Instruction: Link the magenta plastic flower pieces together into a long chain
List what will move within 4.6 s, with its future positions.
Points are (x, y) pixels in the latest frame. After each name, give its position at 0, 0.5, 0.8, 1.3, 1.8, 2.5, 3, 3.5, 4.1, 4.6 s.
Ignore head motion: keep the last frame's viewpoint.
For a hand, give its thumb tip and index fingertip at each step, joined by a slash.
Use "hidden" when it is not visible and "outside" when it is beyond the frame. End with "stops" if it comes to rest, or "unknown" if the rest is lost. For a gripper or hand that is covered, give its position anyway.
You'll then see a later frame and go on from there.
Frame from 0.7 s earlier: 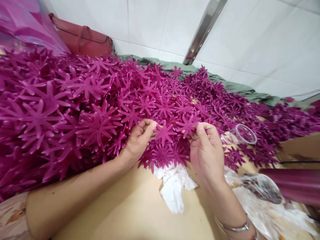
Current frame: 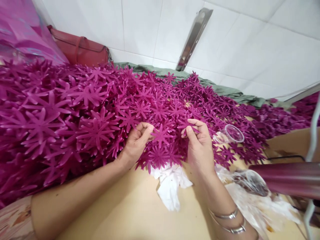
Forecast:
magenta plastic flower piece: (162, 136) (162, 136) (161, 134) (163, 128) (164, 134) (166, 132) stops
magenta plastic flower piece: (187, 127) (189, 122) (189, 123) (185, 127) (166, 136) hidden hidden hidden hidden hidden
left hand: (156, 126)/(152, 131) (156, 125)/(153, 131) (155, 124)/(153, 130) (151, 122)/(151, 121) (161, 134)/(161, 134) (160, 134)/(162, 134) (163, 137)/(159, 125) (161, 138)/(159, 128) (160, 137)/(159, 128) (162, 136)/(160, 131)
right hand: (187, 126)/(189, 121) (190, 124)/(193, 116) (191, 123)/(192, 116) (190, 122)/(190, 129) (166, 135)/(172, 143) (174, 131)/(174, 131) (169, 132)/(173, 118) (169, 134)/(169, 130) (169, 133)/(169, 137) (170, 131)/(169, 133)

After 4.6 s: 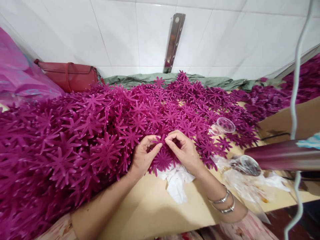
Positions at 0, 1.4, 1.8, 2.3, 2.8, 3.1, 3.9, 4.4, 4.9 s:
magenta plastic flower piece: (163, 140) (164, 143) (166, 146) (163, 141) (163, 141) (164, 143) (161, 142) stops
left hand: (161, 144)/(159, 139) (161, 144)/(161, 144) (163, 146)/(162, 146) (160, 145)/(159, 140) (160, 145)/(158, 139) (161, 147)/(161, 147) (160, 143)/(161, 141) stops
right hand: (167, 140)/(167, 141) (166, 141)/(167, 143) (168, 140)/(169, 147) (167, 140)/(168, 141) (167, 140)/(167, 141) (168, 141)/(169, 144) (162, 146)/(160, 145) stops

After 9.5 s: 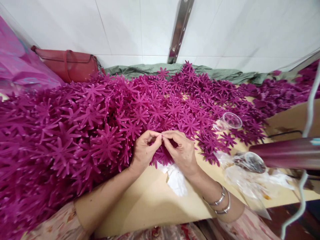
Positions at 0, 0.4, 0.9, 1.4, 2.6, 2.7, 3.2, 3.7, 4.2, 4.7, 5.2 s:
left hand: (162, 137)/(161, 138) (163, 138)/(162, 135) (163, 139)/(165, 137) (163, 139)/(166, 136) (162, 138)/(162, 138) (162, 138)/(163, 138) (162, 140)/(163, 140) (156, 130)/(153, 135) (158, 133)/(157, 131) (163, 136)/(163, 138) (162, 137)/(165, 130)
right hand: (165, 138)/(161, 138) (165, 136)/(163, 136) (166, 137)/(166, 136) (166, 137)/(166, 137) (165, 137)/(165, 137) (165, 138)/(165, 138) (165, 139)/(166, 140) (166, 137)/(166, 127) (167, 135)/(168, 134) (166, 137)/(167, 139) (166, 136)/(169, 139)

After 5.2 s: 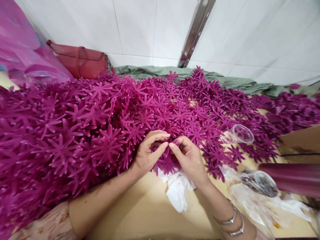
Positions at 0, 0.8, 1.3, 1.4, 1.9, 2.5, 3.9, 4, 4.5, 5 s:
left hand: (165, 143)/(169, 137) (164, 144)/(163, 144) (160, 139)/(157, 133) (160, 140)/(158, 133) (160, 142)/(163, 137) (165, 148)/(169, 144) (166, 149)/(169, 149) (164, 147)/(168, 148) (162, 149)/(172, 145) (166, 149)/(174, 144)
right hand: (170, 143)/(173, 147) (184, 139)/(189, 147) (213, 132)/(214, 127) (199, 136)/(199, 133) (178, 145)/(178, 146) (191, 145)/(192, 141) (175, 151)/(171, 149) (174, 152)/(172, 149) (188, 145)/(183, 137) (219, 141)/(215, 132)

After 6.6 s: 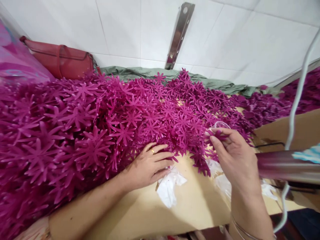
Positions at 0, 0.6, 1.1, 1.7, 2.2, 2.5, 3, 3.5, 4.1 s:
magenta plastic flower piece: hidden (168, 131) (156, 142) (154, 139) (156, 143) (157, 146) (147, 145) (151, 150) (161, 113)
left hand: (168, 169)/(173, 163) (159, 150)/(161, 139) (153, 144)/(154, 142) (153, 141)/(152, 138) (156, 145)/(156, 144) (159, 151)/(159, 143) (150, 142)/(150, 145) (150, 151)/(152, 154) (157, 106)/(169, 108)

